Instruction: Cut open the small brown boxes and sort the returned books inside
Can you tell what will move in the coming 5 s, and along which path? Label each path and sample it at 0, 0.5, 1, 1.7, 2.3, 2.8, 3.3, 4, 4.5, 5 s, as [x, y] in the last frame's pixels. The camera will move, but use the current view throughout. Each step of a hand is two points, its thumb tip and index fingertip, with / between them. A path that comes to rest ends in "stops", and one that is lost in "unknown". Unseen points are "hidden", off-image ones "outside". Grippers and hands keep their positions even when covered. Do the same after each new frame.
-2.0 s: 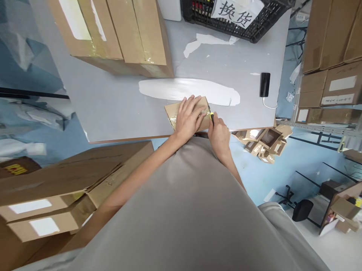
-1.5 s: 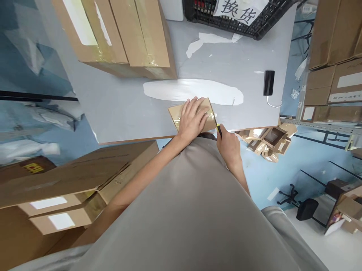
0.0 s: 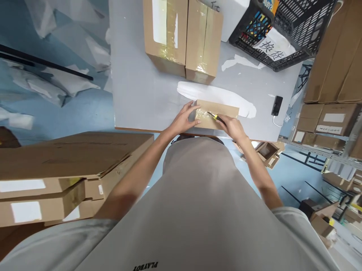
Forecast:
small brown cardboard box: [216, 115] [216, 116] [214, 115] [216, 116] [203, 114] [205, 113] [216, 117] [217, 119] stops
yellow and black utility knife: [217, 118] [210, 117] [205, 115] [242, 121] [243, 120] [234, 124] [241, 118] [207, 128] [204, 126] [202, 126]
left hand: [203, 122]/[200, 106] [202, 123]/[202, 107] [202, 122]/[201, 106] [202, 120]/[198, 105] [190, 118]/[181, 101] [180, 115]/[178, 102] unknown
right hand: [218, 121]/[215, 116] [209, 119]/[209, 116] [211, 116]/[206, 115] [244, 123]/[242, 121] [237, 122]/[237, 123] [227, 118]/[230, 123] [231, 115]/[233, 121] [207, 134]/[210, 120] [203, 132]/[207, 117] [203, 139]/[204, 124]

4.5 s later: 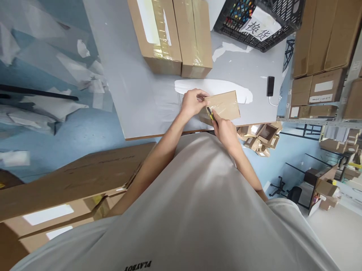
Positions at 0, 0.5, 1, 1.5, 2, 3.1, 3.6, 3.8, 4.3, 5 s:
small brown cardboard box: [221, 108] [221, 108] [220, 107] [221, 105] [220, 105] [221, 108] [220, 106] [220, 106] [222, 107] [212, 108]
yellow and black utility knife: [212, 116] [211, 116] [238, 113] [250, 105] [248, 107] [244, 110] [249, 107] [248, 107] [248, 104] [246, 102]
left hand: [207, 103]/[209, 98] [207, 104]/[208, 98] [205, 102]/[205, 97] [237, 106]/[233, 104] [234, 107]/[232, 104] [236, 108]/[235, 107] [237, 109]/[234, 105] [235, 108]/[233, 106] [237, 109]/[234, 106] [205, 102]/[188, 96]
right hand: [212, 121]/[213, 107] [215, 127]/[211, 115] [235, 121]/[236, 110] [242, 110]/[238, 103] [240, 112]/[235, 106] [243, 119]/[241, 113] [243, 113]/[239, 105] [242, 114]/[238, 106] [243, 113]/[239, 105] [241, 108]/[244, 102]

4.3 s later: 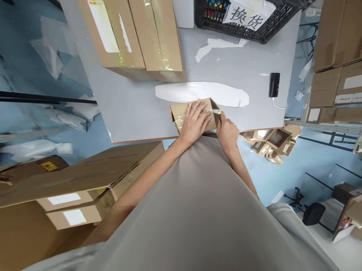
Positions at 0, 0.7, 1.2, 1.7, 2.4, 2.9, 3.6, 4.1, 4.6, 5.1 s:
small brown cardboard box: [194, 116] [187, 116] [174, 119] [192, 111] [192, 106] [195, 109] [196, 112] [198, 112] [196, 111] [194, 117]
yellow and black utility knife: [219, 114] [237, 106] [235, 111] stops
white foam wrapping sheet: hidden hidden hidden hidden [197, 110] [197, 110] [197, 110] [197, 110] [195, 108] [188, 107]
left hand: [212, 119]/[212, 114] [175, 111]/[158, 104] [138, 116]/[137, 119] unknown
right hand: [221, 123]/[221, 113] [235, 112]/[239, 105] [208, 102]/[201, 109] [221, 105]/[217, 107] [217, 84]/[220, 86] [212, 85]/[213, 79] [217, 120]/[219, 112] [219, 120]/[220, 112] [220, 119]/[219, 111] [206, 113]/[201, 105]

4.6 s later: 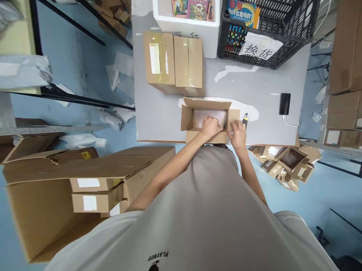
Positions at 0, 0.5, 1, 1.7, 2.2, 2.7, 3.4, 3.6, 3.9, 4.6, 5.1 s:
small brown cardboard box: [208, 120] [203, 127] stops
pink illustrated book: hidden [209, 120] [210, 120] [206, 115] [202, 116] [204, 115] [208, 114] [212, 118] [212, 127] [217, 113] [218, 126]
white foam wrapping sheet: [208, 118] [202, 117] [201, 117] [194, 115] [191, 114] [203, 115] [221, 135] [232, 143] [241, 156] [225, 107] [225, 107]
left hand: [220, 127]/[219, 126] [203, 127]/[205, 126] [201, 127]/[205, 125] [199, 123]/[204, 121] [197, 122]/[200, 122] [195, 120]/[200, 121] [200, 117]/[204, 116] [204, 128]/[208, 124] [203, 134]/[207, 126] [198, 111]/[200, 105] [203, 126]/[205, 123]
right hand: [228, 130]/[229, 123] [216, 123]/[213, 115] [212, 123]/[213, 122] [203, 122]/[203, 123] [198, 123]/[199, 125] [211, 119]/[217, 109] [231, 122]/[229, 124] [242, 118]/[237, 121] [238, 122]/[238, 126] [240, 130]/[236, 116] [231, 129]/[233, 126]

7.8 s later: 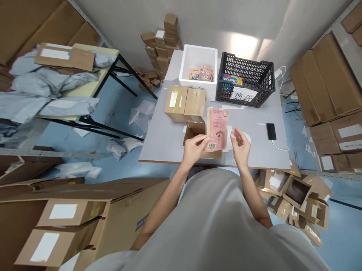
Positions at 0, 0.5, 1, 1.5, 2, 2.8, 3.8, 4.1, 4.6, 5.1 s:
pink illustrated book: [217, 129] [222, 129] [222, 123] [226, 118] [226, 118] [227, 127] [220, 128] [218, 131] [219, 127] [216, 126]
left hand: [212, 138]/[212, 138] [213, 134]/[213, 127] [202, 132]/[203, 133] [205, 131]/[201, 139] [205, 132]/[205, 137] [213, 133]/[208, 122] [211, 131]/[208, 125] [208, 131]/[207, 130] [208, 129]/[202, 125] [206, 123]/[204, 129]
right hand: [229, 134]/[232, 128] [230, 133]/[226, 129] [237, 134]/[231, 127] [241, 132]/[236, 119] [242, 131]/[238, 117] [235, 131]/[233, 128] [229, 130]/[225, 129] [229, 133]/[224, 131] [231, 129]/[232, 123] [226, 128]/[228, 135]

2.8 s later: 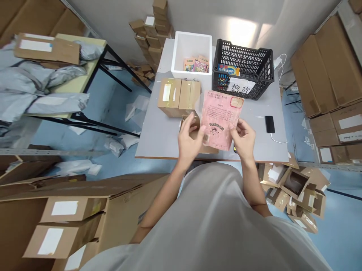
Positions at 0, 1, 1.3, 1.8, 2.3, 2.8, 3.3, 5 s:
pink illustrated book: [221, 120] [214, 122] [212, 125] [213, 120] [210, 120] [215, 119] [233, 120] [226, 63]
white foam wrapping sheet: [212, 143] [212, 143] [212, 143] [212, 143] [212, 143] [212, 143] [212, 143] [212, 128]
left hand: [206, 126]/[201, 116] [204, 125]/[201, 118] [202, 125]/[201, 124] [200, 123]/[195, 119] [199, 117]/[198, 123] [212, 117]/[214, 112] [232, 136]/[234, 121] [212, 129]/[208, 130]
right hand: [228, 124]/[227, 121] [223, 124]/[220, 122] [224, 126]/[219, 125] [226, 122]/[227, 116] [220, 122]/[223, 129] [221, 117]/[216, 117] [218, 126]/[218, 117] [224, 130]/[222, 131]

